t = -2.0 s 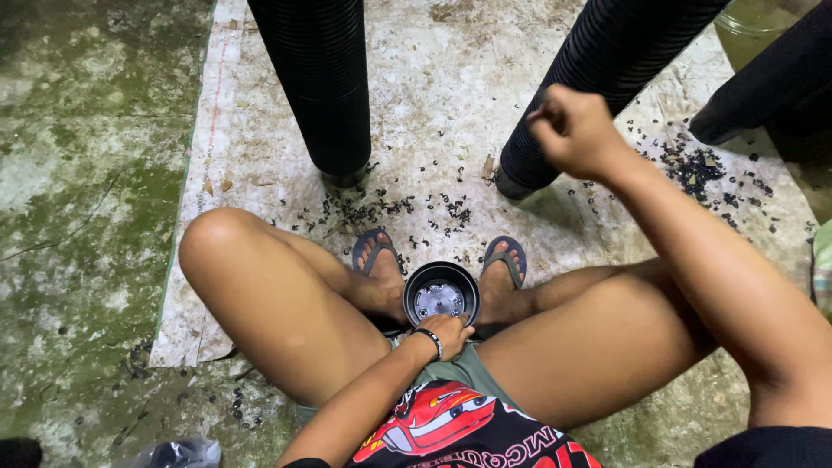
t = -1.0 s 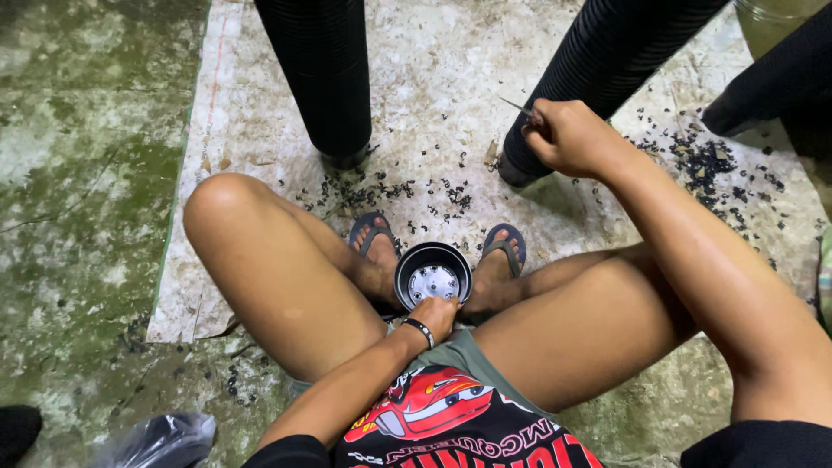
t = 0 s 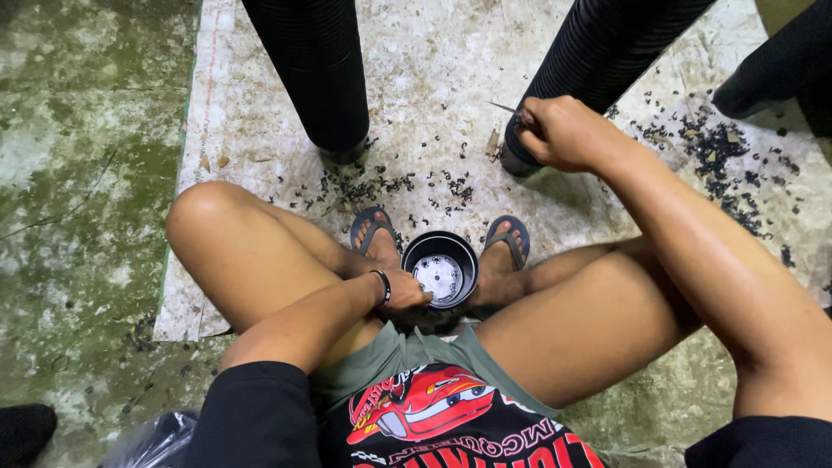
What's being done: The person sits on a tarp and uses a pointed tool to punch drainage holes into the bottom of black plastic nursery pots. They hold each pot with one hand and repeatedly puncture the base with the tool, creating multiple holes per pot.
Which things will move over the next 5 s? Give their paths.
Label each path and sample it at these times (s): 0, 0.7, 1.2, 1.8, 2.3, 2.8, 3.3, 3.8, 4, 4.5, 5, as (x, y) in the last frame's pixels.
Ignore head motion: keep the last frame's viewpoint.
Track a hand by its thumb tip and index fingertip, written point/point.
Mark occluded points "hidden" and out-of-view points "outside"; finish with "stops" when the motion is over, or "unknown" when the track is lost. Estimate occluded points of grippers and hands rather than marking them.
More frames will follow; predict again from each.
black plastic nursery pot: (439, 269) (439, 176) (440, 98) (431, 143) (410, 156) (412, 165) (413, 172) (415, 178) (417, 181) (429, 200) (433, 246)
small pointed knife: (519, 114) (507, 75) (528, 9) (479, 113) (479, 129) (480, 124) (467, 152) (446, 181) (438, 184) (443, 189) (443, 208)
left hand: (416, 303)/(420, 299) (394, 152)/(410, 161) (374, 75)/(399, 69) (461, 211)/(403, 62) (441, 221)/(388, 91) (435, 232)/(399, 103) (435, 237)/(397, 107) (433, 236)/(398, 114) (432, 240)/(401, 117) (439, 248)/(422, 137) (439, 283)/(445, 173)
right hand: (523, 132)/(531, 124) (490, 108)/(508, 97) (473, 120)/(493, 16) (456, 164)/(477, 109) (480, 157)/(489, 127) (480, 140)/(500, 124) (462, 166)/(489, 150) (466, 177)/(465, 159) (464, 182)/(458, 162) (464, 173)/(470, 165) (463, 202)/(462, 187)

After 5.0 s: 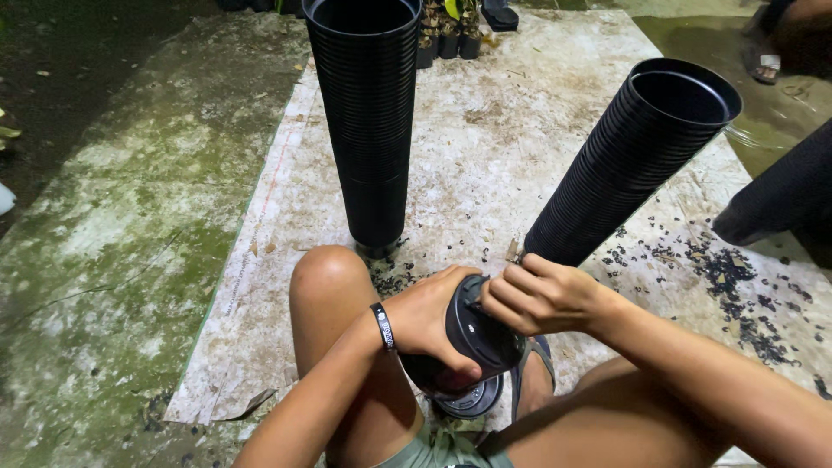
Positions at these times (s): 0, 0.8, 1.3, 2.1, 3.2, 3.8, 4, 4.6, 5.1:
black plastic nursery pot: (468, 335) (431, 260) (472, 214) (456, 224) (454, 261) (457, 265) (458, 267) (444, 263) (458, 262)
small pointed knife: (480, 302) (474, 282) (496, 297) (515, 250) (503, 233) (508, 239) (507, 239) (496, 248) (504, 240)
left hand: (474, 370)/(480, 273) (453, 299)/(467, 234) (486, 256)/(497, 237) (476, 272)/(428, 174) (464, 309)/(451, 213) (466, 318)/(456, 217) (466, 318)/(458, 218) (452, 309)/(473, 235) (472, 311)/(464, 219)
right hand: (497, 297)/(497, 285) (473, 287)/(500, 304) (495, 288)/(526, 327) (516, 260)/(534, 267) (528, 238)/(526, 227) (510, 251)/(523, 244) (524, 251)/(521, 238) (502, 254)/(519, 257) (501, 256)/(518, 248)

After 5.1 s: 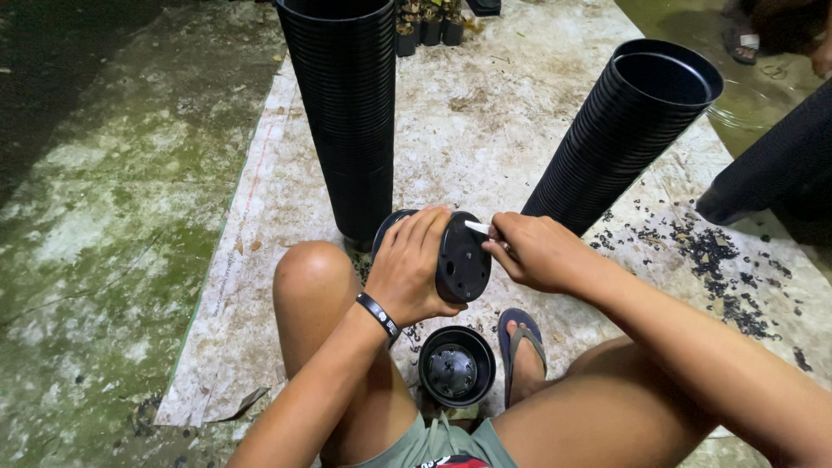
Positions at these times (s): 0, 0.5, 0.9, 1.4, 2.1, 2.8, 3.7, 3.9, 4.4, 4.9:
black plastic nursery pot: (442, 256) (434, 254) (438, 251) (442, 245) (439, 236) (450, 232) (435, 234) (433, 236) (434, 243) (421, 252)
small pointed knife: (489, 230) (485, 230) (498, 247) (495, 224) (500, 243) (507, 245) (505, 237) (505, 239) (492, 253) (489, 259)
left hand: (459, 305)/(447, 211) (450, 302)/(455, 220) (449, 291)/(477, 235) (461, 290)/(474, 217) (461, 263)/(479, 227) (464, 258)/(483, 227) (463, 285)/(399, 192) (462, 286)/(397, 194) (458, 288)/(404, 199) (444, 285)/(429, 214)
right hand: (486, 247)/(504, 239) (485, 240)/(514, 242) (495, 237)/(524, 267) (498, 229)/(515, 229) (501, 233)/(523, 263) (509, 235)/(538, 261) (502, 250)/(520, 243) (506, 248)/(521, 238) (506, 256)/(518, 249) (482, 263)/(517, 256)

